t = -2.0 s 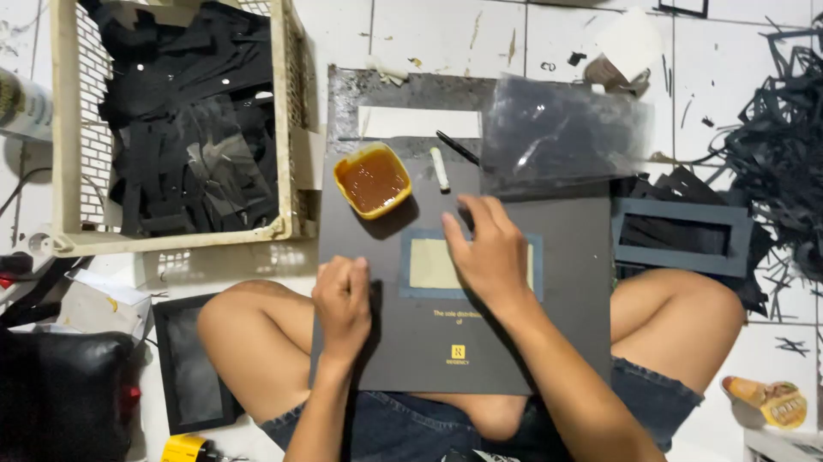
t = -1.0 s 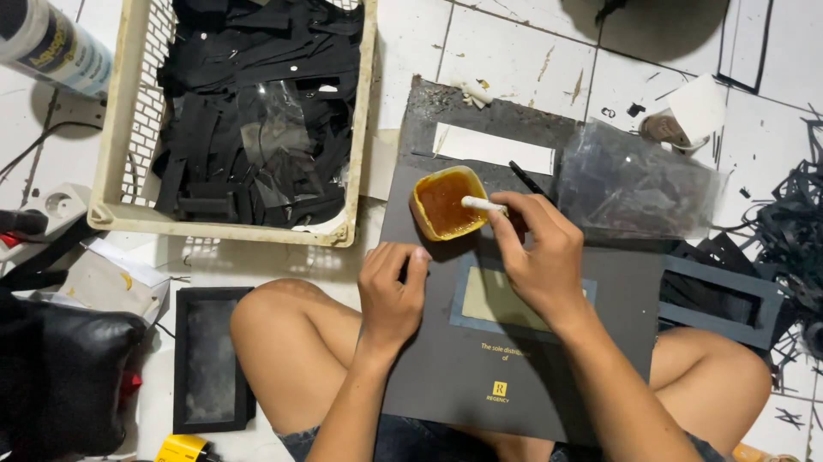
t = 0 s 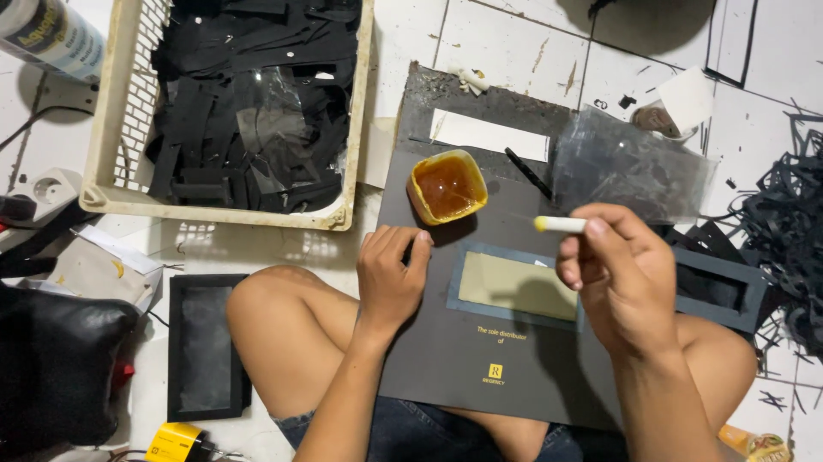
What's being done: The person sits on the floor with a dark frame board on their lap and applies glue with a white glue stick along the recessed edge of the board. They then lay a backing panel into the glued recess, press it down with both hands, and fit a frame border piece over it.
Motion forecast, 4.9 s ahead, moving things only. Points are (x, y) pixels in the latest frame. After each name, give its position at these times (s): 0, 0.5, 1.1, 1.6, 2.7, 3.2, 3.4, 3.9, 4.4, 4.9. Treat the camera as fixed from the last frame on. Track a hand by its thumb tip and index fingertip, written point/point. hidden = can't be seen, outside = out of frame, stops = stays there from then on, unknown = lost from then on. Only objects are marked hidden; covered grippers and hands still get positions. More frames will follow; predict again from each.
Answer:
white glue applicator stick: (563, 225) (688, 281) (506, 257) (514, 256) (537, 263) (549, 267) (545, 266) (575, 275) (512, 213) (484, 195)
left hand: (424, 237)/(424, 246) (430, 244)/(428, 249) (453, 260)/(457, 252) (452, 256)/(457, 253) (454, 253)/(460, 252) (453, 252)/(458, 251) (453, 252)/(459, 251) (452, 252)/(457, 251) (454, 259)/(463, 248) (451, 253)/(457, 248)
right hand: (599, 224)/(579, 217) (716, 293)/(715, 282) (511, 263)/(506, 252) (522, 264)/(517, 255) (538, 270)/(535, 265) (553, 275)/(550, 268) (542, 273)/(540, 267) (576, 281)/(576, 277) (512, 220)/(514, 211) (492, 193)/(493, 195)

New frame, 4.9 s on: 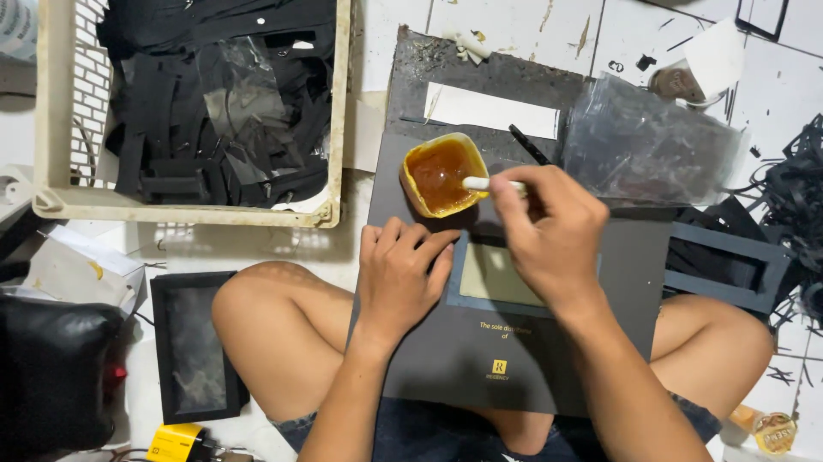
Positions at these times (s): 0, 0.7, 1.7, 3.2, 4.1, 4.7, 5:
white glue applicator stick: (489, 185) (609, 254) (609, 266) (603, 263) (462, 171) (495, 212) (575, 264)
right hand: (497, 181)/(499, 183) (635, 254)/(626, 250) (614, 270)/(614, 266) (610, 266)/(606, 262) (458, 174)/(464, 163) (499, 212)/(497, 205) (604, 259)/(591, 258)

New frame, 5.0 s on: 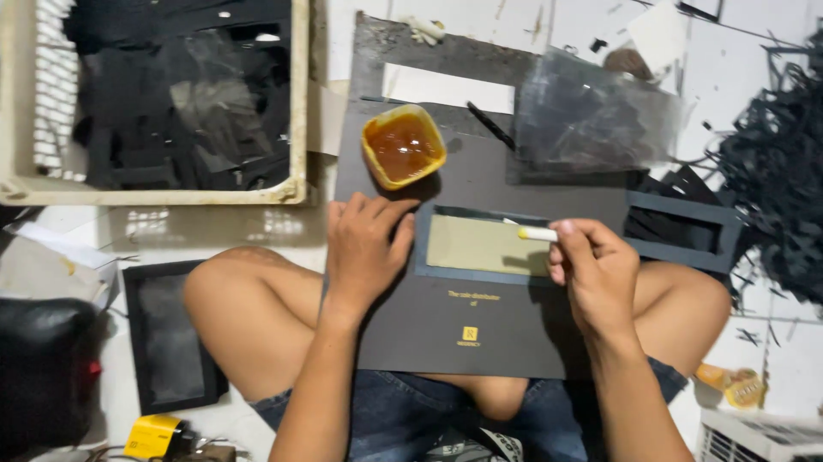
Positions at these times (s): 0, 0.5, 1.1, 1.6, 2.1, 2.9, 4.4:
white glue applicator stick: (540, 234) (569, 253) (571, 264) (570, 278) (560, 282) (541, 289) (569, 242)
right hand: (566, 226)/(555, 227) (576, 256)/(574, 249) (581, 268)/(578, 263) (583, 276)/(577, 277) (570, 285)/(567, 284) (541, 292)/(541, 292) (572, 244)/(570, 238)

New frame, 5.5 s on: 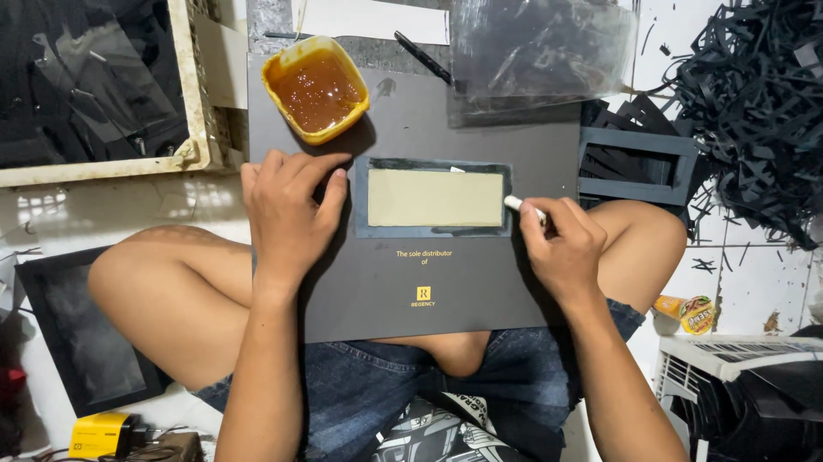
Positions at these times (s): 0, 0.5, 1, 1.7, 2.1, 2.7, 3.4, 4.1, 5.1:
white glue applicator stick: (521, 207) (518, 196) (515, 205) (442, 242) (455, 174) (321, 93) (375, 168) (398, 190) (360, 208)
left hand: (341, 170)/(349, 160) (342, 170)/(350, 160) (342, 171)/(350, 161) (341, 172)/(346, 161) (327, 170)/(336, 161) (318, 169)/(322, 167) stops
right hand: (525, 206)/(525, 208) (522, 196)/(523, 192) (519, 208)/(518, 203) (448, 245)/(443, 240) (463, 175)/(464, 164) (323, 68)/(340, 86) (393, 158)/(385, 155) (417, 192)/(411, 182) (369, 206)/(365, 204)

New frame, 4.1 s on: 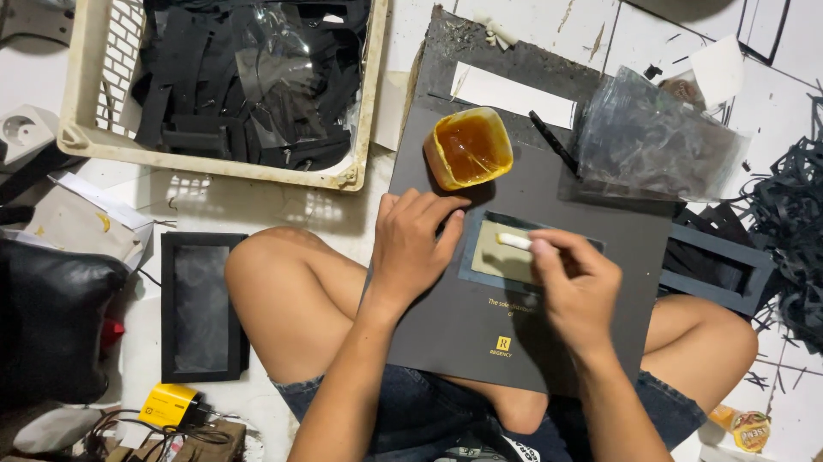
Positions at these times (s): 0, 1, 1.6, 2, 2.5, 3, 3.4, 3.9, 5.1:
white glue applicator stick: (519, 243) (487, 251) (487, 222) (491, 221) (484, 248) (488, 223) (490, 247) (487, 236) (498, 216)
right hand: (538, 248)/(534, 238) (496, 251)/(493, 248) (496, 223)/(492, 221) (500, 224)/(498, 220) (492, 249)/(489, 248) (498, 225)/(493, 224) (505, 247)/(499, 248) (497, 240)/(492, 237) (507, 216)/(505, 215)

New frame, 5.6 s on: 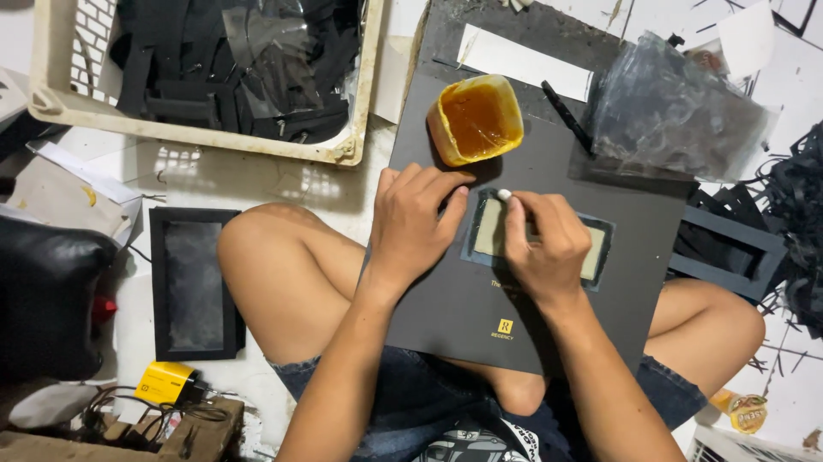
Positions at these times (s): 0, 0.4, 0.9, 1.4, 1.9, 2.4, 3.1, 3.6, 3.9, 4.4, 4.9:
white glue applicator stick: (507, 198) (506, 194) (483, 246) (481, 252) (493, 200) (497, 266) (518, 119) (515, 127) (548, 147) (683, 213) (512, 283)
right hand: (516, 199)/(513, 198) (514, 197)/(513, 193) (493, 247)/(488, 244) (488, 254)/(484, 251) (500, 204)/(500, 200) (502, 272)/(499, 268) (523, 120)/(528, 117) (534, 113)/(533, 128) (579, 122)/(560, 158) (743, 202)/(689, 207) (520, 295)/(518, 281)

